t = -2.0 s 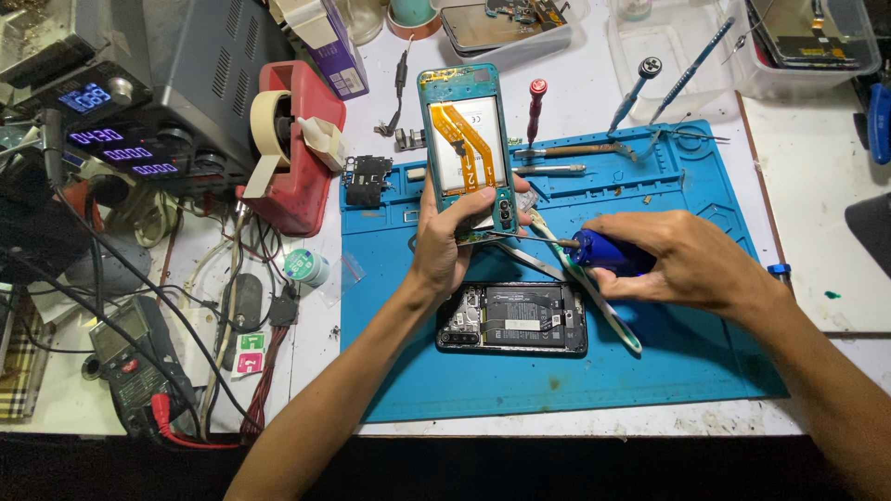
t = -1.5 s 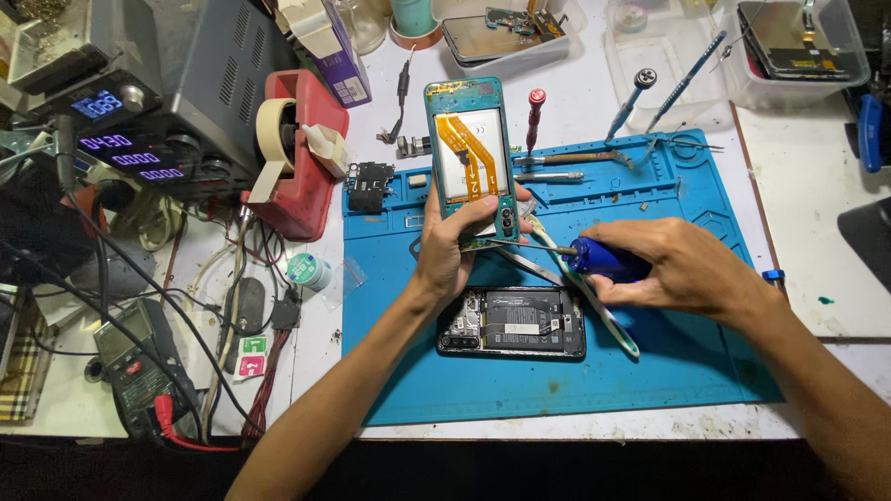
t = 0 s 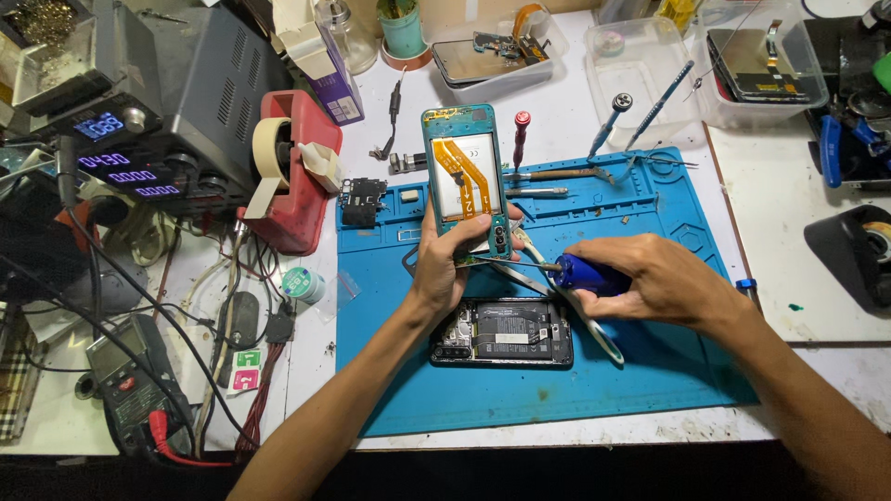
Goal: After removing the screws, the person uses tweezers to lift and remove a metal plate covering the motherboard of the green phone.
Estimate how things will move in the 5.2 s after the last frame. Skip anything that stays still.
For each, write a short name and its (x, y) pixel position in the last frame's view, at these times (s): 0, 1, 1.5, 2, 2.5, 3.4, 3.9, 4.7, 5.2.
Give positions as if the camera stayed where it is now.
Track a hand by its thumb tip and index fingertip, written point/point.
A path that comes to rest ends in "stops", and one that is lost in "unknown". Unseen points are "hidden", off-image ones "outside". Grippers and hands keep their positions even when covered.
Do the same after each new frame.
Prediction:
green phone with exposed orange flex cables: (466, 184) (438, 183) (440, 180) (506, 202) (519, 216) (504, 200) (496, 194) (497, 194) (476, 180)
blue electric rotary tool with thin metal bit: (593, 276) (579, 284) (571, 294) (598, 276) (592, 287) (593, 285) (594, 284) (597, 286) (601, 271)
left hand: (489, 219)/(479, 187) (472, 209)/(459, 180) (473, 206)/(466, 179) (508, 235)/(513, 196) (489, 203)/(541, 220) (469, 189)/(531, 210) (463, 186)/(523, 200) (463, 186)/(525, 200) (443, 172)/(509, 182)
right hand: (571, 300)/(563, 266) (557, 306)/(549, 270) (557, 316)/(546, 279) (585, 309)/(567, 250) (579, 318)/(559, 268) (581, 314)/(563, 267) (581, 313)/(565, 268) (582, 313)/(565, 267) (585, 298)/(570, 253)

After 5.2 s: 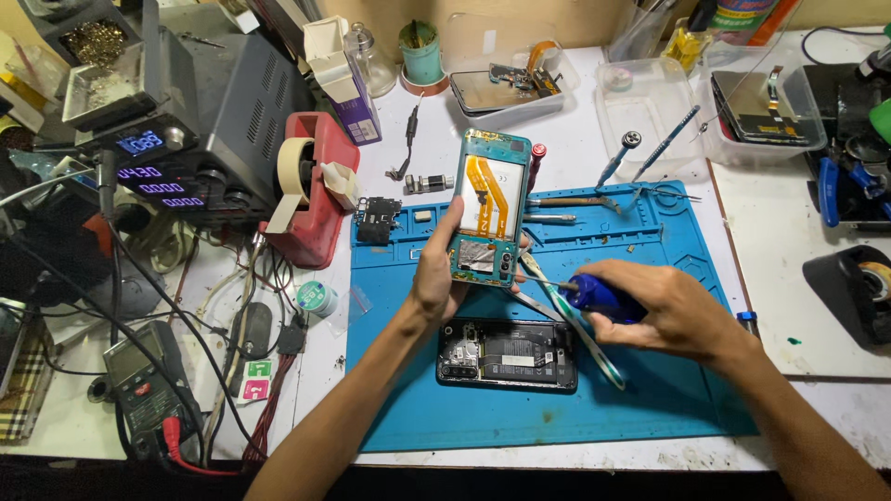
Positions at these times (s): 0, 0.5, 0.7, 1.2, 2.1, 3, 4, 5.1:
green phone with exposed orange flex cables: (491, 207) (540, 235) (551, 225) (500, 277) (506, 300) stops
blue electric rotary tool with thin metal bit: (607, 299) (645, 268) (669, 254) (640, 277) (594, 296) stops
left hand: (461, 200)/(522, 211) (534, 285)/(539, 229) (528, 267)/(518, 237) (488, 217)/(525, 237) (526, 244)/(539, 221) (524, 242)/(535, 212) (525, 241)/(538, 214) (505, 222)/(537, 216)
right hand: (592, 324)/(578, 280) (631, 252)/(617, 242) (670, 228)/(648, 209) (628, 253)/(611, 252) (573, 311)/(569, 279) (578, 309)/(574, 278) (579, 304)/(577, 274) (582, 306)/(578, 256)

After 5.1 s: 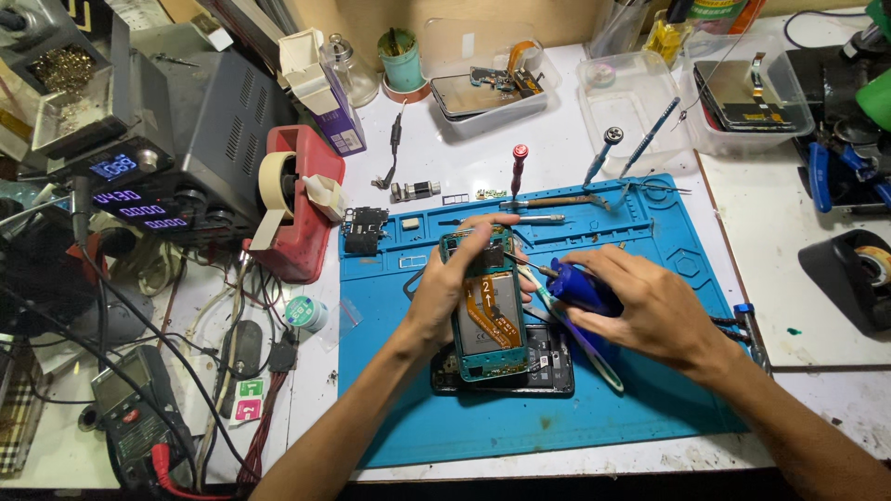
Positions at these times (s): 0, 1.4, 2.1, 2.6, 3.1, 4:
green phone with exposed orange flex cables: (486, 305) (488, 318) (492, 321) (498, 329) (496, 323) (481, 312)
blue electric rotary tool with thin metal bit: (585, 291) (619, 265) (628, 280) (634, 290) (623, 281) (599, 271)
left hand: (485, 228)/(519, 220) (505, 282)/(535, 240) (510, 296)/(543, 258) (517, 310)/(555, 273) (512, 289)/(544, 252) (494, 266)/(522, 232)
right hand: (572, 308)/(565, 258) (595, 289)/(617, 232) (588, 292)/(622, 241) (584, 304)/(618, 272) (591, 289)/(620, 258) (586, 294)/(591, 246)

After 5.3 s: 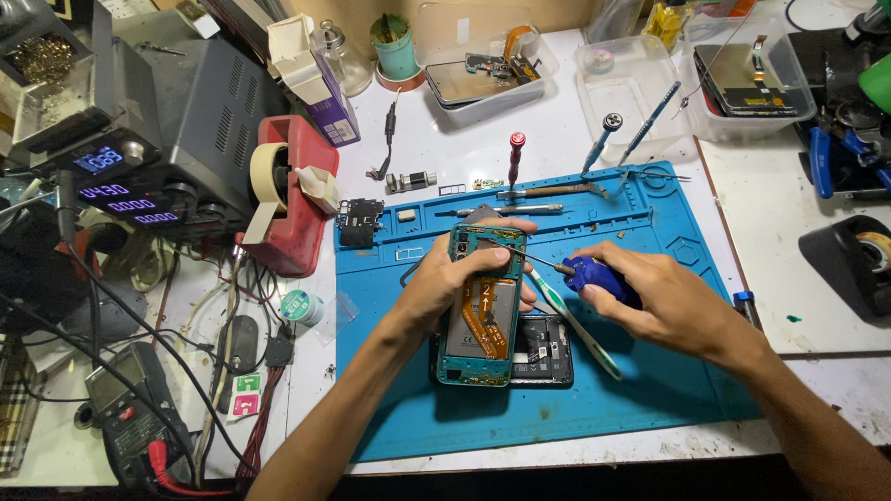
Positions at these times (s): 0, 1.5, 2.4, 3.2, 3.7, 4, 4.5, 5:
green phone with exposed orange flex cables: (482, 306) (494, 322) (491, 319) (529, 316) (576, 356) (590, 422) (594, 352) (582, 273)
blue electric rotary tool with thin metal bit: (603, 283) (676, 276) (667, 279) (622, 355) (673, 389) (683, 452) (700, 381) (676, 301)
left hand: (509, 253)/(533, 228) (524, 271)/(550, 245) (511, 249)/(539, 238) (464, 212)/(540, 206) (526, 353)/(542, 347) (552, 461)/(554, 449) (526, 390)/(541, 369) (556, 296)/(547, 286)
right hand: (587, 295)/(572, 263) (612, 251)/(643, 272) (604, 258)/(619, 264) (575, 367)/(534, 355) (627, 439)/(575, 417) outside/(612, 492) (668, 457)/(618, 419) (631, 352)/(594, 330)

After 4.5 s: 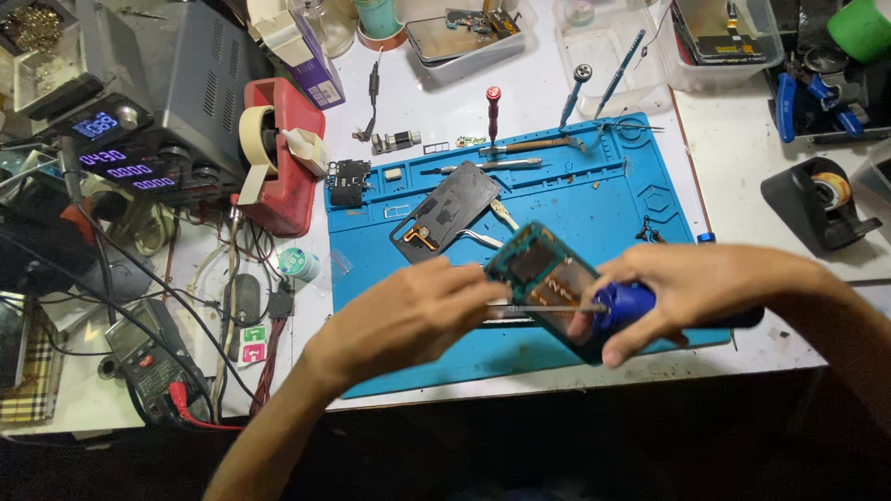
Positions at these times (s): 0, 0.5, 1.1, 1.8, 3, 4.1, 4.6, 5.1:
green phone with exposed orange flex cables: (554, 285) (547, 217) (546, 218) (557, 225) (543, 239) (563, 239) (583, 207) (558, 231)
blue electric rotary tool with thin metal bit: (643, 303) (629, 238) (619, 237) (632, 238) (616, 253) (635, 249) (665, 224) (633, 245)
left hand: (491, 317)/(505, 299) (518, 235)/(510, 226) (520, 247)/(514, 240) (520, 259)/(512, 255) (524, 267)/(514, 253) (516, 276)/(519, 273) (489, 237)/(491, 226) (525, 258)/(510, 251)
right hand: (611, 366)/(576, 343) (588, 284)/(559, 268) (589, 289)/(562, 275) (611, 291)/(587, 274) (585, 304)/(562, 293) (620, 303)/(591, 290) (636, 278)/(601, 263) (607, 296)/(583, 281)

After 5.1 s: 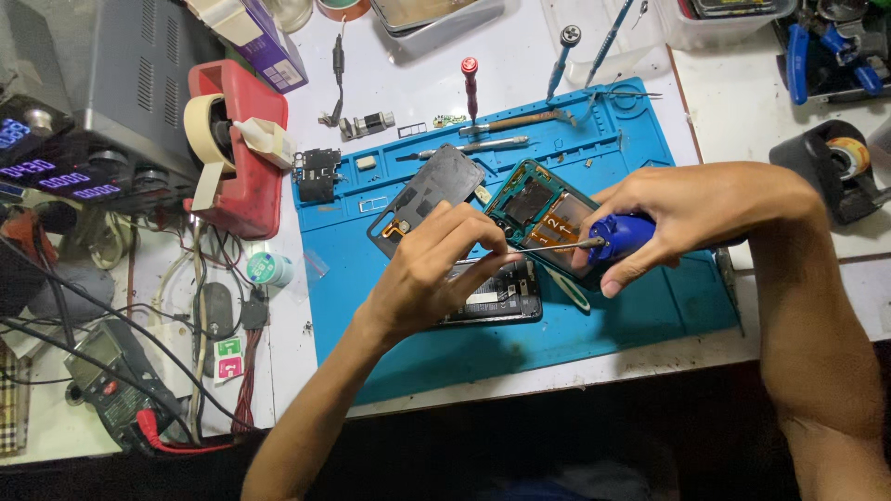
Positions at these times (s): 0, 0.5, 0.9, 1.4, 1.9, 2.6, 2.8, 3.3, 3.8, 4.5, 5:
green phone with exposed orange flex cables: (551, 223) (549, 226) (583, 194) (557, 193) (557, 193) (554, 210) (547, 201) (545, 213) (509, 176) (399, 188) (409, 195)
blue electric rotary tool with thin metal bit: (635, 235) (634, 238) (673, 210) (642, 217) (642, 218) (640, 227) (638, 224) (637, 231) (693, 143) (588, 216) (579, 226)
left hand: (515, 259)/(497, 252) (504, 270)/(499, 269) (490, 235)/(488, 237) (488, 227)/(488, 224) (493, 229)/(496, 206) (417, 202)/(408, 204) (438, 201)/(439, 207) (479, 225)/(488, 177) (462, 214)/(460, 181) (412, 182)/(442, 154) (426, 192)/(458, 165)
right hand: (608, 295)/(580, 275) (614, 301)/(584, 277) (650, 272)/(608, 254) (600, 273)/(600, 257) (598, 271)/(602, 257) (604, 283)/(586, 264) (603, 279)/(568, 259) (608, 290)/(574, 272) (638, 115)/(649, 121) (564, 198)/(543, 213) (571, 256)/(541, 204)

